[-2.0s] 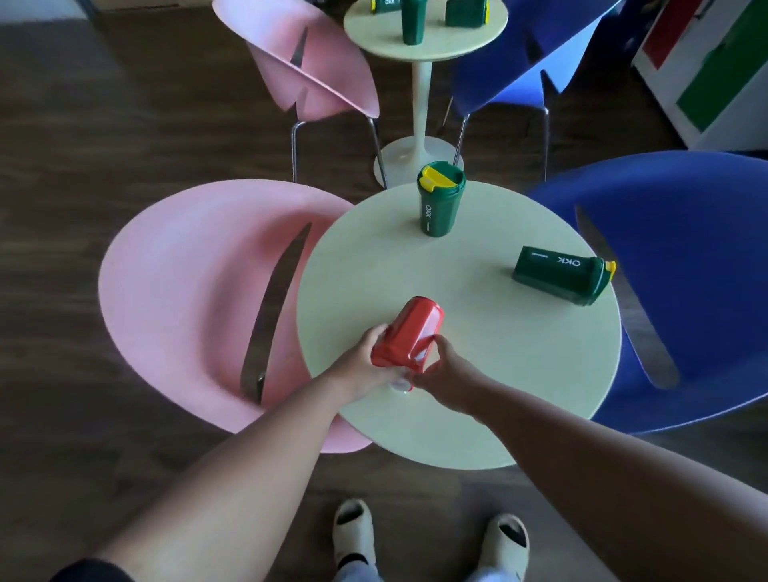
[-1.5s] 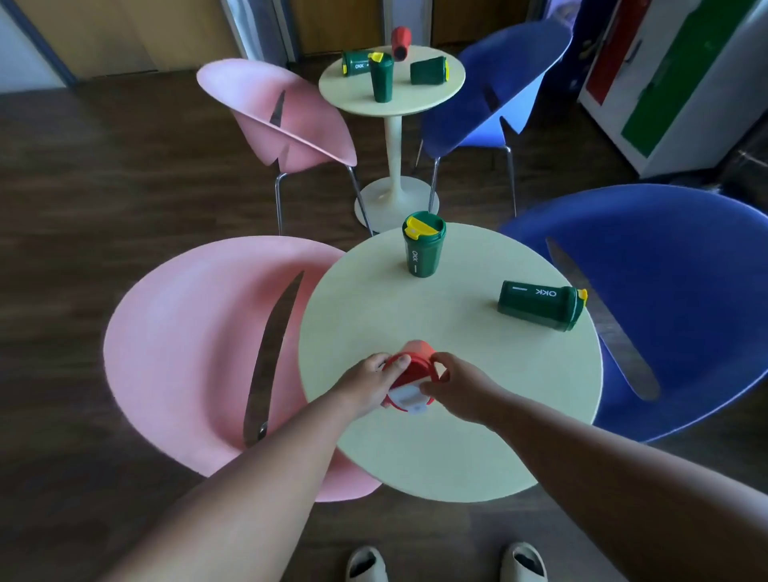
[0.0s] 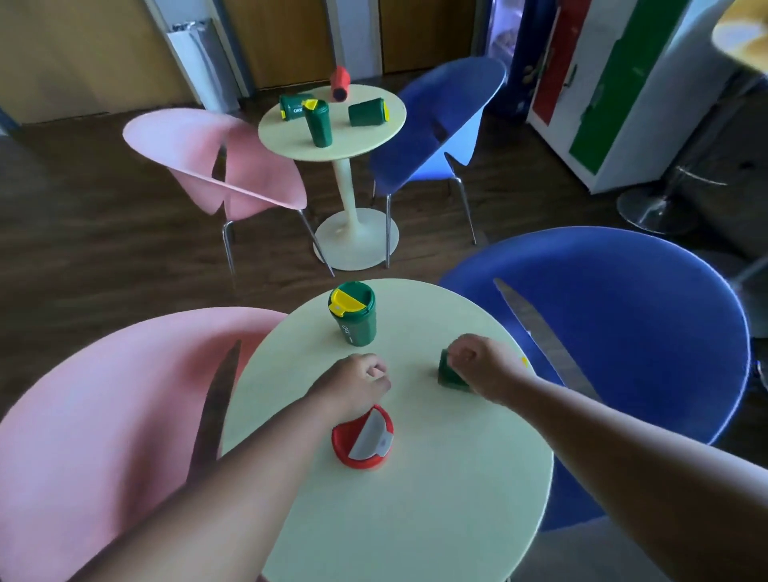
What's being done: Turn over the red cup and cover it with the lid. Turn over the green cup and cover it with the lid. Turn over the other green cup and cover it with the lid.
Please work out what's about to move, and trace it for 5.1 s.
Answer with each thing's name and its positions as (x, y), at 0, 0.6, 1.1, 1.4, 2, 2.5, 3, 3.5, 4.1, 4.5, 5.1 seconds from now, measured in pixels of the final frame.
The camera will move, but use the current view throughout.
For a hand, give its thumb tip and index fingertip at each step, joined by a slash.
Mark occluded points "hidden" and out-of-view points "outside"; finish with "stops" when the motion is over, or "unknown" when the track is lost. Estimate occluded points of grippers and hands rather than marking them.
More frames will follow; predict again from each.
green cup with green and yellow lid: (454, 371) (485, 373) (470, 372) (441, 369) (412, 376) (406, 377) (410, 384) (410, 384) (410, 384) (410, 384) (407, 376)
green cup with green and yellow lid: (354, 313) (354, 313) (354, 313) (354, 313) (354, 313) (354, 313) (354, 313) (356, 310) (356, 353) (359, 366) (362, 364)
left hand: (389, 377)/(388, 374) (476, 351)/(451, 334) (454, 367)/(438, 363) (422, 380)/(419, 363) (408, 398)/(401, 372) (405, 404)/(397, 357) (337, 313)/(335, 308) (353, 298)/(340, 305) (341, 341)/(347, 339) (342, 352)/(344, 343) (372, 371)/(351, 329)
right hand: (453, 356)/(449, 355) (520, 369)/(522, 379) (495, 377)/(501, 373) (450, 380)/(457, 349) (405, 400)/(409, 367) (400, 403)/(401, 372) (385, 323)/(387, 317) (370, 294)/(370, 296) (362, 348)/(378, 339) (366, 364)/(386, 359) (388, 394)/(422, 345)

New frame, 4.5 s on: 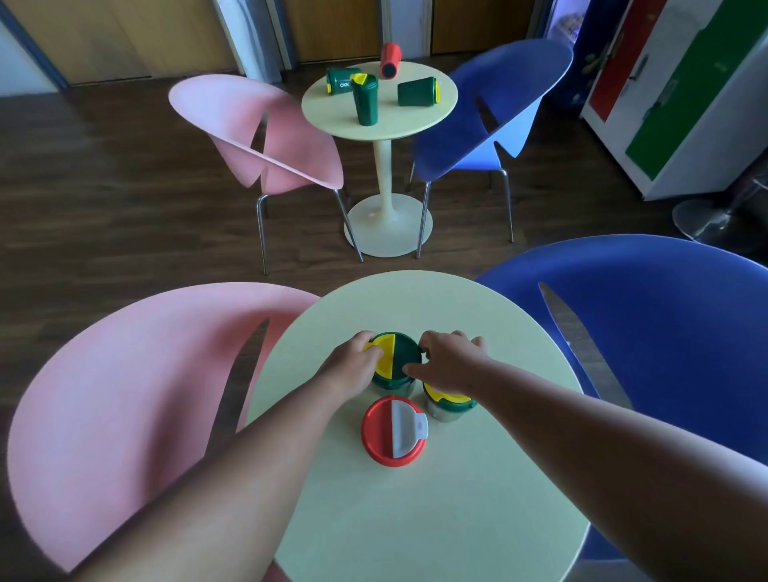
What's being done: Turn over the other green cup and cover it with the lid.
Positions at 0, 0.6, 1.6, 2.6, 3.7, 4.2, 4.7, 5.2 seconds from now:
green cup with green and yellow lid: (449, 400) (448, 381) (450, 383) (452, 390) (447, 396) stops
left hand: (380, 346)/(380, 336) (410, 370)/(390, 322) (414, 389)/(399, 325) (412, 393)/(411, 333) (411, 409)/(393, 379) (408, 470)/(394, 404) (416, 474)/(395, 415) (414, 477)/(397, 403)
right hand: (404, 362)/(424, 358) (428, 398)/(466, 348) (423, 410)/(467, 346) (438, 419)/(465, 355) (447, 423)/(451, 349) (447, 417)/(446, 359) stops

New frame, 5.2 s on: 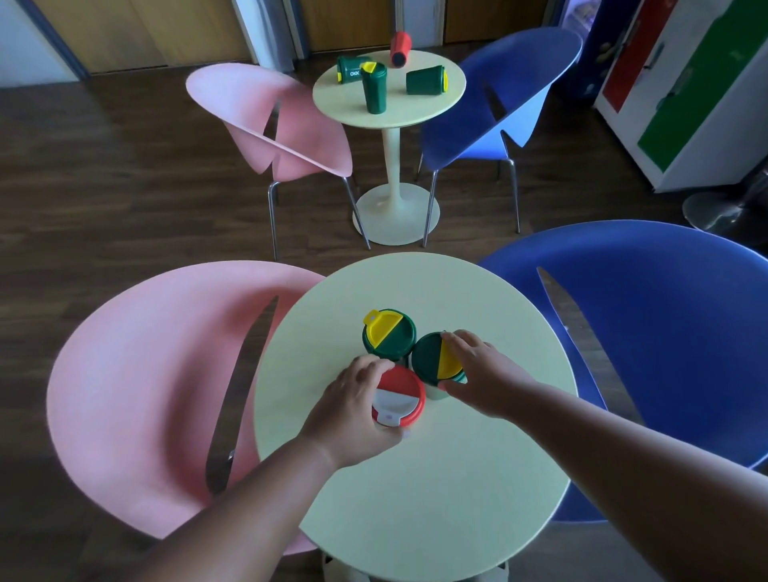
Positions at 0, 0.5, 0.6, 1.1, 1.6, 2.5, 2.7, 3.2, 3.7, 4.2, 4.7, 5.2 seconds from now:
green cup with green and yellow lid: (437, 361) (442, 362) (443, 364) (449, 361) stops
left hand: (405, 428)/(392, 365) (403, 418)/(389, 363) (405, 420)/(391, 365) (410, 421)/(399, 375) (414, 420)/(397, 381) (390, 327)/(375, 311) (393, 330)/(382, 311) (394, 328)/(385, 310) (400, 357)/(373, 349) (433, 421)/(398, 362) (428, 416)/(398, 363) (422, 387)/(391, 357)
right hand: (438, 381)/(442, 326) (443, 380)/(444, 326) (446, 380)/(445, 325) (449, 378)/(451, 322) (444, 384)/(451, 318) (439, 380)/(450, 320) (441, 378)/(451, 319) (443, 379)/(448, 317) (447, 386)/(460, 317) (446, 386)/(456, 322) (448, 385)/(455, 323) (445, 374)/(457, 314)

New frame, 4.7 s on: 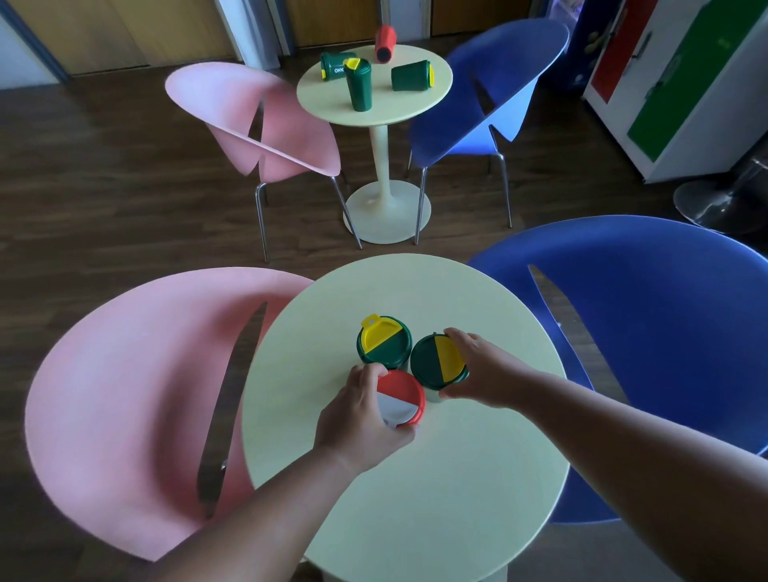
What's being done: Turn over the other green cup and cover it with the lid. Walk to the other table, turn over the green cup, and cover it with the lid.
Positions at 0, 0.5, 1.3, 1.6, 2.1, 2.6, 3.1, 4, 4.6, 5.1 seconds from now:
red cup with red and white lid: (397, 400) (395, 403) (377, 444) hidden hidden hidden hidden hidden hidden hidden
green cup with green and yellow lid: (438, 364) (439, 365) (381, 445) (381, 445) hidden hidden hidden hidden hidden hidden
left hand: (417, 427)/(386, 372) (410, 398)/(378, 366) (147, 410)/(143, 421) outside outside outside outside (13, 100)/(12, 98) (116, 58)/(120, 59) (201, 41)/(206, 43)
right hand: (437, 393)/(444, 328) (434, 383)/(445, 319) (262, 362)/(270, 365) (60, 441)/(74, 432) outside outside outside (56, 112)/(66, 111) (150, 77)/(163, 78) (229, 56)/(232, 60)

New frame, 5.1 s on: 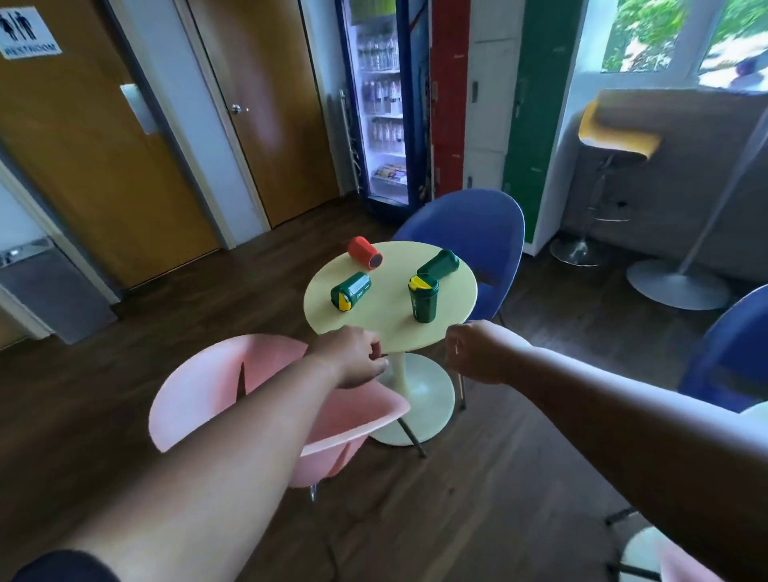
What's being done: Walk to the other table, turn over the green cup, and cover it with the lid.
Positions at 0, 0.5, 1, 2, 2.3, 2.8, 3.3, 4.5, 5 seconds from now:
green cup with green and yellow lid: (424, 299) (424, 299) (424, 299) (426, 293) (422, 289) (406, 272) stops
green cup with green and yellow lid: (439, 265) (439, 265) (439, 265) (439, 265) (439, 265) (439, 265) (439, 265) (444, 264) (420, 252)
left hand: (386, 359)/(376, 356) (384, 290)/(378, 290) (415, 256)/(409, 257) (426, 297)/(421, 273) (428, 294)/(412, 274) (417, 274)/(396, 258) (414, 275)/(394, 260) (456, 259)/(442, 246) (430, 251)/(412, 236)
right hand: (451, 356)/(459, 358) (435, 295)/(438, 290) (446, 256)/(445, 253) (424, 277)/(431, 284) (418, 272)/(422, 279) (404, 260)/(402, 264) (404, 261)/(401, 264) (455, 255)/(457, 263) (423, 243)/(422, 246)

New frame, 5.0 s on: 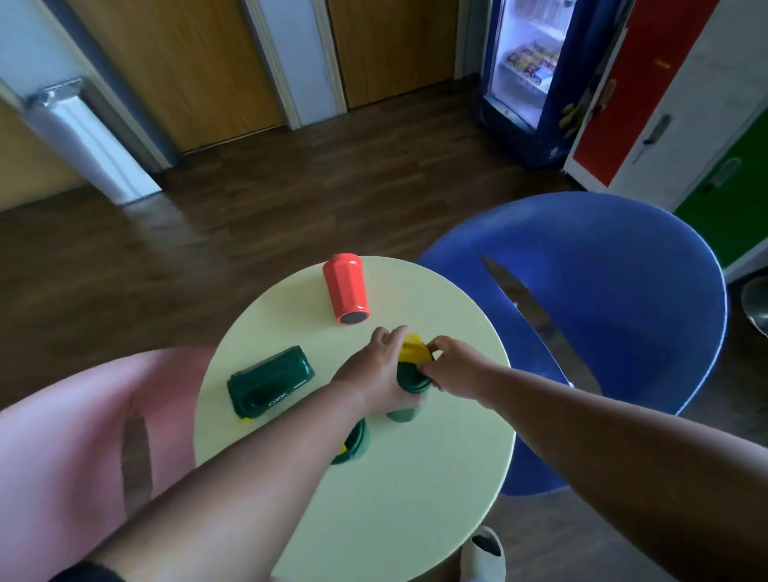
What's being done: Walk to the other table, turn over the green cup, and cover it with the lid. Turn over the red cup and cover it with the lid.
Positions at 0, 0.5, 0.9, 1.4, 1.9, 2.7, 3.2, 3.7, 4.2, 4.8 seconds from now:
green cup with green and yellow lid: (410, 373) (397, 382) (390, 389) stops
green cup with green and yellow lid: (271, 382) (271, 382) (271, 382) (273, 380) (269, 384) (302, 374) (317, 381) (310, 387) stops
left hand: (422, 397)/(410, 333) (405, 417)/(391, 346) (354, 354)/(335, 324) (246, 394)/(228, 370) (259, 411)/(233, 366) (291, 401)/(289, 344) (309, 406)/(311, 346) (323, 336)/(320, 304) (341, 288)/(317, 278) (352, 298)/(322, 278)
right hand: (421, 364)/(423, 357) (402, 383)/(406, 364) (385, 358)/(392, 338) (293, 361)/(293, 346) (269, 385)/(260, 371) (306, 353)/(297, 349) (334, 358)/(323, 352) (352, 307)/(351, 296) (364, 291)/(368, 298) (360, 293)/(365, 283)

